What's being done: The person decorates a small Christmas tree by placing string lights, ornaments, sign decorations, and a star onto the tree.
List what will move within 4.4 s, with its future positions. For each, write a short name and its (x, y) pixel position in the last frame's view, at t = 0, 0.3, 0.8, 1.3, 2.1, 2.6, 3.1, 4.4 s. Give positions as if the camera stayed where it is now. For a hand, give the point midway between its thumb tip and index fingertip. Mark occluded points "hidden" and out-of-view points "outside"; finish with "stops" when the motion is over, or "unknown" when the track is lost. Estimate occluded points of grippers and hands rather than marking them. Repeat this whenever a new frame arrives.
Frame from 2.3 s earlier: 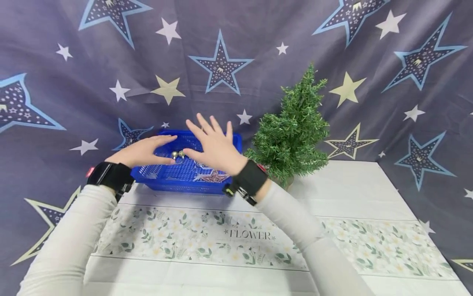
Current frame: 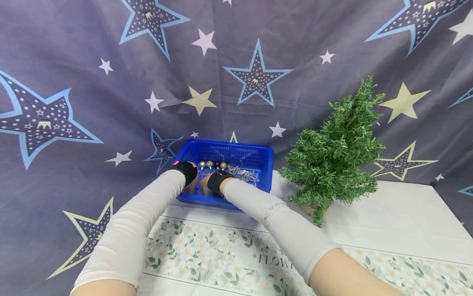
clear string lights with battery box: hidden hidden hidden (198, 192) (204, 164) (243, 186) (292, 236) (290, 259)
left hand: (178, 187) (178, 185) (179, 184) (180, 188) (183, 168) (219, 191) (265, 238) (269, 264)
right hand: (201, 193) (200, 195) (201, 197) (206, 191) (210, 166) (250, 196) (296, 245) (287, 252)

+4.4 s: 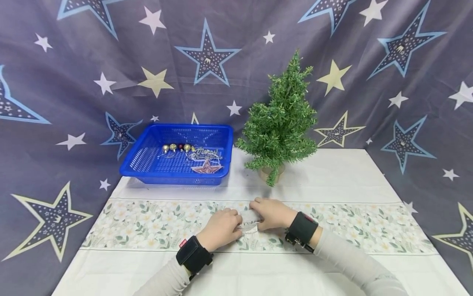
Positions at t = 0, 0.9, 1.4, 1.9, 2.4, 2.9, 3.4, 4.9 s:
left hand: (231, 228) (241, 212) (241, 214) (218, 203) (178, 208) (179, 204) (228, 205) (195, 217)
right hand: (247, 217) (251, 225) (248, 226) (256, 226) (265, 225) (264, 225) (252, 228) (317, 217)

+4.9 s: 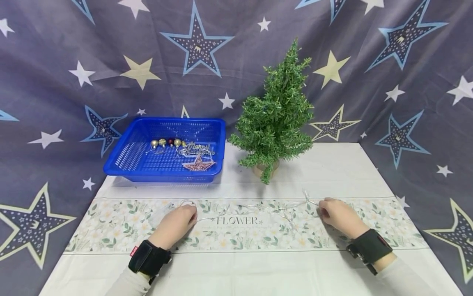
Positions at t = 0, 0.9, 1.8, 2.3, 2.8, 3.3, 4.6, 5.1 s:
clear string lights with battery box: (248, 213) (248, 212) (256, 214) (263, 211) (263, 212) (267, 211) (266, 216) (270, 216)
left hand: (187, 218) (205, 215) (203, 217) (194, 222) (200, 219) (251, 211) (246, 217) (251, 217)
right hand: (312, 215) (263, 202) (283, 188) (316, 183) (300, 188) (288, 198) (291, 201) (283, 203)

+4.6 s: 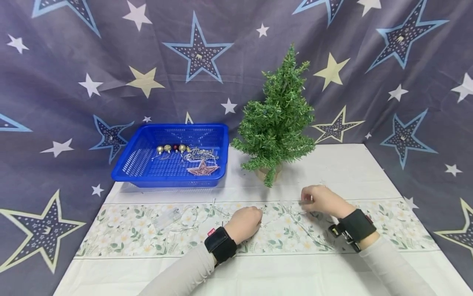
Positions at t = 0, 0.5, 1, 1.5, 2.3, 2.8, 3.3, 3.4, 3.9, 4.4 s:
clear string lights with battery box: (270, 219) (274, 218) (276, 218) (277, 219) (275, 223) (282, 225) (280, 221) (279, 219) (280, 220) (276, 225)
left hand: (250, 220) (255, 220) (258, 223) (261, 222) (262, 226) (263, 226) (262, 213) (262, 209) (260, 203) (261, 201)
right hand: (295, 203) (287, 205) (278, 204) (274, 209) (268, 215) (285, 220) (281, 219) (281, 218) (295, 218) (284, 237)

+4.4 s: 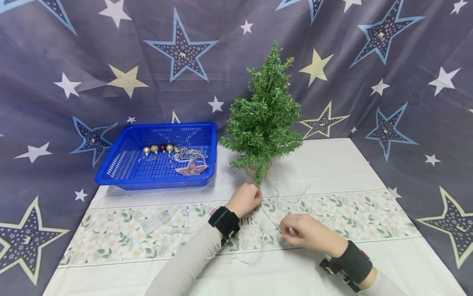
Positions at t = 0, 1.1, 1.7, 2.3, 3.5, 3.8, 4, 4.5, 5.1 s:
clear string lights with battery box: (266, 222) (268, 226) (279, 227) (272, 227) (254, 229) (256, 225) (262, 221) (265, 214) (261, 195)
left hand: (251, 199) (241, 240) (258, 235) (252, 224) (155, 218) (157, 216) (159, 212) (147, 203) (134, 153)
right hand: (275, 234) (282, 202) (335, 205) (306, 204) (235, 234) (255, 229) (271, 221) (306, 218) (321, 221)

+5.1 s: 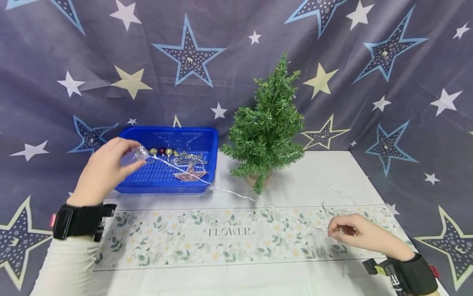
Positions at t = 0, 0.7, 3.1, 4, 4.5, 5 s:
clear string lights with battery box: (262, 205) (267, 196) (311, 176) (322, 184) (331, 194) (326, 186)
left hand: (135, 155) (181, 116) (239, 131) (260, 161) (313, 182) (319, 172)
right hand: (321, 234) (318, 221) (314, 171) (325, 175) (321, 181) (321, 200)

